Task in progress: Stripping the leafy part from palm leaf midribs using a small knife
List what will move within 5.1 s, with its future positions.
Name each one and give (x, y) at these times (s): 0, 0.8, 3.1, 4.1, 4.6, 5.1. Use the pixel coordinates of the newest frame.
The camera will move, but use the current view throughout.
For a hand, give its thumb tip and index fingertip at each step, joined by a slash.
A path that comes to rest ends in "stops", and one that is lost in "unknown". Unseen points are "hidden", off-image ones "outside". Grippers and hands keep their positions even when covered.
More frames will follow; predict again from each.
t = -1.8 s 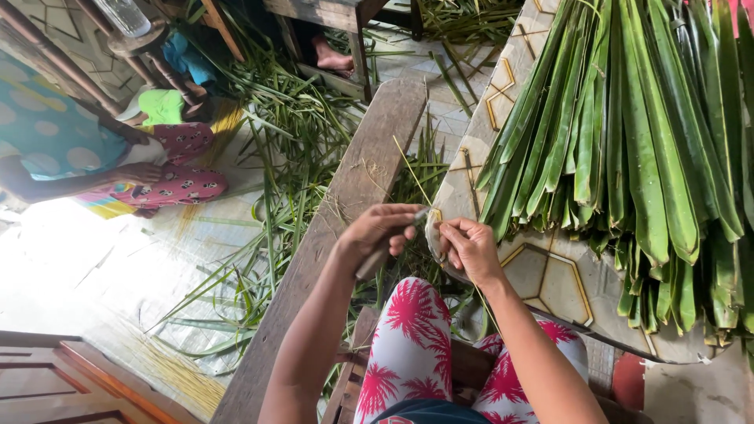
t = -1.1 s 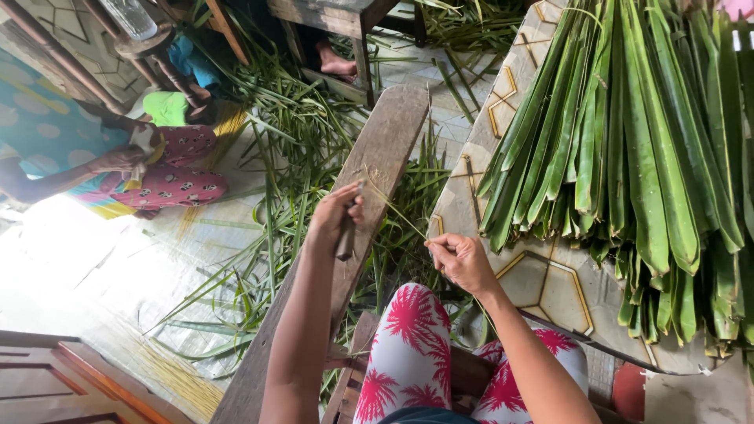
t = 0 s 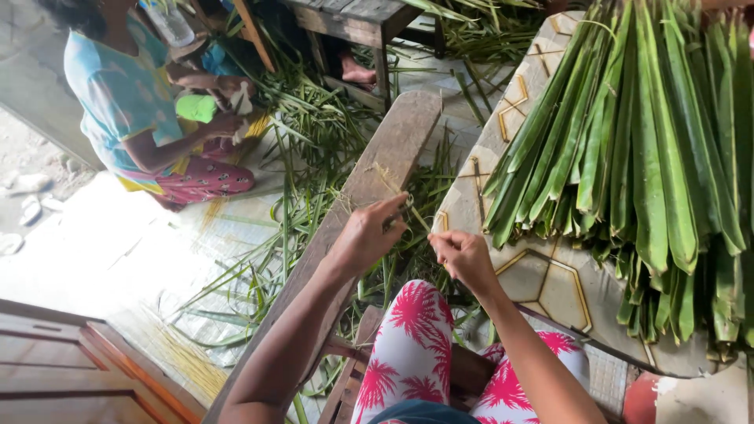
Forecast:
small knife with dark handle: (379, 236) hidden hidden (398, 294) (398, 286) (396, 285)
thin yellowish palm midrib: (434, 237) (585, 360) hidden hidden hidden hidden
long green palm leaflet with midrib: (648, 147) (648, 147) (648, 147) (648, 147) (668, 158) (679, 168)
left hand: (406, 229)/(412, 196) (357, 221)/(358, 218) unknown
right hand: (435, 243)/(432, 240) (532, 318)/(532, 304) outside (658, 288)/(673, 282) (638, 274)/(655, 265) (667, 297)/(685, 294)

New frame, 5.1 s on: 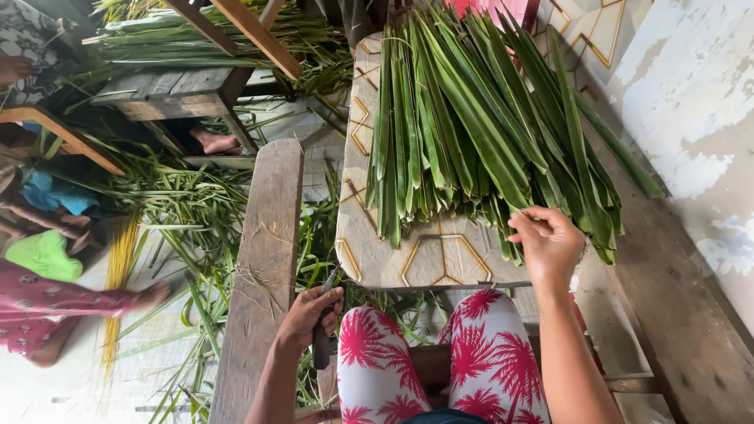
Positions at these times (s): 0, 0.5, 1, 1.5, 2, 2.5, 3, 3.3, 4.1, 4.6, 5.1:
small knife with dark handle: (322, 320) (322, 321) (323, 321) (349, 329) (354, 334) (388, 326) (395, 320) (400, 319) (401, 327) stops
long green palm leaflet with midrib: (474, 124) (481, 141) (468, 152) (457, 164) (451, 179) (426, 189) (419, 197) (428, 190) (444, 192) (449, 188) (464, 192)
left hand: (340, 292)/(335, 301) (342, 295)/(338, 303) (344, 293)/(340, 303) (374, 308)/(371, 318) (379, 312)/(384, 320) (408, 301)/(409, 317) (421, 296)/(422, 284) (424, 299)/(422, 307) (424, 302)/(420, 315) stops
right hand: (513, 219)/(522, 211) (522, 241)/(533, 239) (515, 283)/(502, 269) (491, 309)/(480, 294) (458, 335)/(452, 330) (433, 356)/(435, 355) (421, 363)/(424, 363) (419, 364)/(420, 360) (413, 376)/(425, 390) (407, 374)/(415, 386) (406, 378)/(421, 389)

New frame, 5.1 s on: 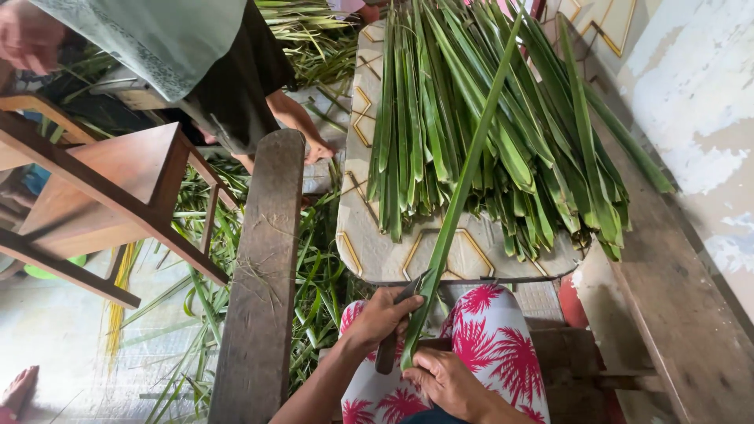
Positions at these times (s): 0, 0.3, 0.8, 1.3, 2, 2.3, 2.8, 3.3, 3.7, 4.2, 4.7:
small knife with dark handle: (392, 323) (393, 322) (389, 325) (390, 322) (372, 313) (348, 293) (337, 283) stops
long green palm leaflet with midrib: (464, 186) (458, 183) (466, 181) (450, 179) (422, 170) (371, 97) (329, 89) (347, 98) (359, 101) (420, 112) (282, 124)
left hand: (421, 300)/(414, 311) (420, 300)/(418, 308) (424, 306)/(418, 316) (420, 306)/(420, 309) (380, 265)/(393, 270) (356, 250)/(366, 254) (348, 253)/(353, 258) (346, 254)/(356, 258) (345, 253)/(350, 257) (341, 255)/(349, 255) (340, 252)/(351, 250)
right hand: (402, 374)/(417, 385) (404, 370)/(406, 371) (406, 351)/(406, 364) (410, 344)/(406, 349) (426, 315)/(415, 323) (404, 200)/(394, 209) (350, 129)/(351, 130) (359, 133)/(364, 126) (376, 167)/(371, 166) (387, 255)/(378, 254) (403, 262)/(407, 266)

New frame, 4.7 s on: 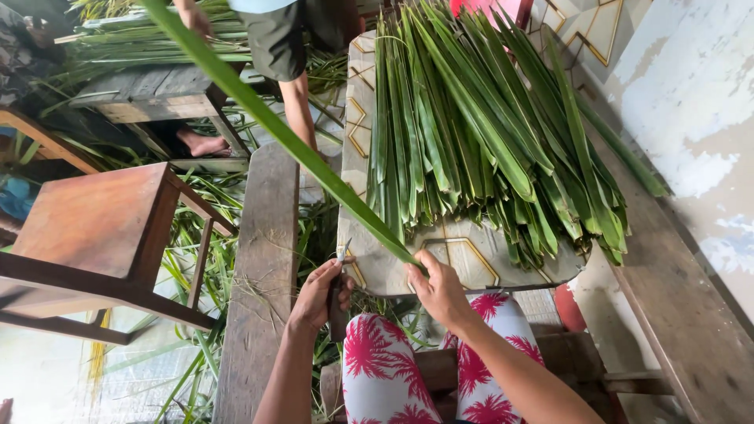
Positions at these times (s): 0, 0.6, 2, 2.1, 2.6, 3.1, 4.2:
small knife with dark handle: (337, 294) (339, 294) (347, 282) (350, 279) (349, 278) (351, 280) (360, 296)
long green palm leaflet with midrib: (280, 135) (310, 158) (244, 169) (272, 165) (296, 164) (287, 149) (320, 127)
left hand: (341, 262)/(352, 260) (343, 264)/(353, 261) (362, 265)/(361, 271) (365, 262)/(364, 268) (366, 261)/(365, 267) (365, 266)/(366, 272) (369, 268)/(374, 247)
right hand: (406, 270)/(409, 274) (407, 261)/(408, 268) (369, 267)/(374, 276) (371, 263)/(375, 273) (374, 263)/(373, 272) (368, 273)/(374, 275) (379, 248)/(382, 262)

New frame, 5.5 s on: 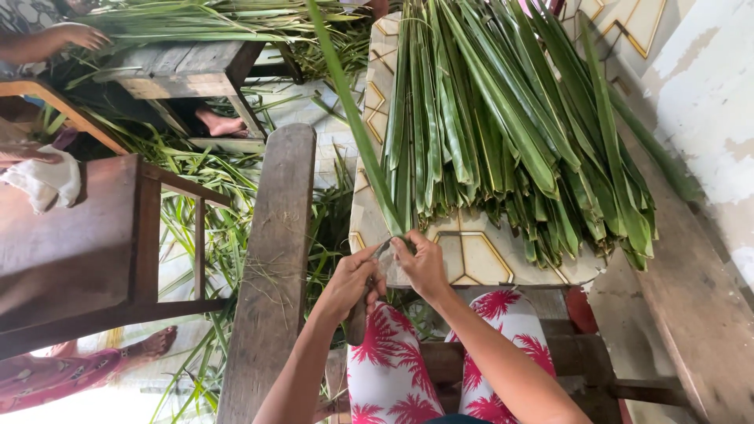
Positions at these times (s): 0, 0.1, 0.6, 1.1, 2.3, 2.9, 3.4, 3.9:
small knife with dark handle: (363, 294) (360, 295) (364, 294) (385, 316) (273, 376) (138, 404) hidden hidden
long green palm leaflet with midrib: (351, 115) (336, 115) (285, 133) (328, 172) (360, 336) (326, 359) (313, 370) (344, 333)
left hand: (377, 262)/(387, 244) (376, 263)/(386, 246) (380, 261)/(385, 250) (406, 284)/(412, 289) (273, 332)/(277, 330) (134, 365)/(137, 366) unknown
right hand: (392, 244)/(396, 256) (393, 247)/(397, 257) (386, 258)/(395, 262) (431, 306)/(439, 314) (699, 398)/(677, 373) (675, 361)/(655, 344) (604, 339)/(589, 322) (522, 342)/(505, 329)

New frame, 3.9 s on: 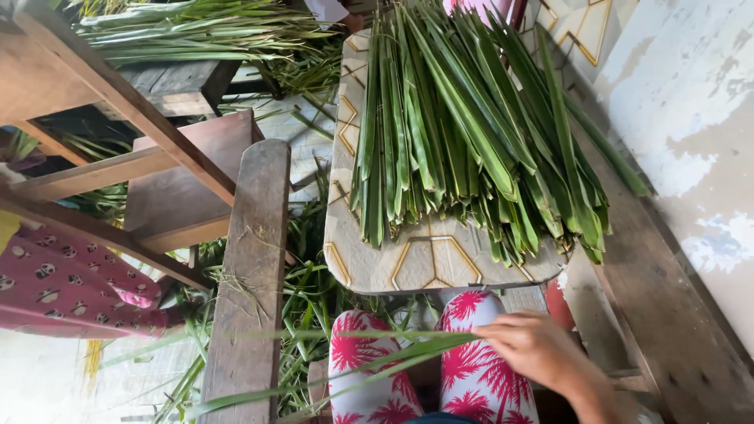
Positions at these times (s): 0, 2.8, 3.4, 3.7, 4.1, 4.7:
small knife with dark handle: hidden (139, 358) (298, 288) (284, 292) (288, 295) (289, 299)
long green palm leaflet with midrib: (318, 342) (456, 155) (331, 216) (349, 220) (348, 221) (353, 225)
left hand: (42, 381)/(43, 379) (179, 340)/(169, 350) (302, 258)/(312, 257) (289, 265)/(301, 261) (293, 268)/(305, 260) (307, 284)/(307, 284)
right hand: (491, 340)/(473, 328) (540, 277)/(531, 266) (471, 307)/(459, 290) (476, 308)/(462, 294) (473, 305)/(459, 296) (483, 311)/(470, 302)

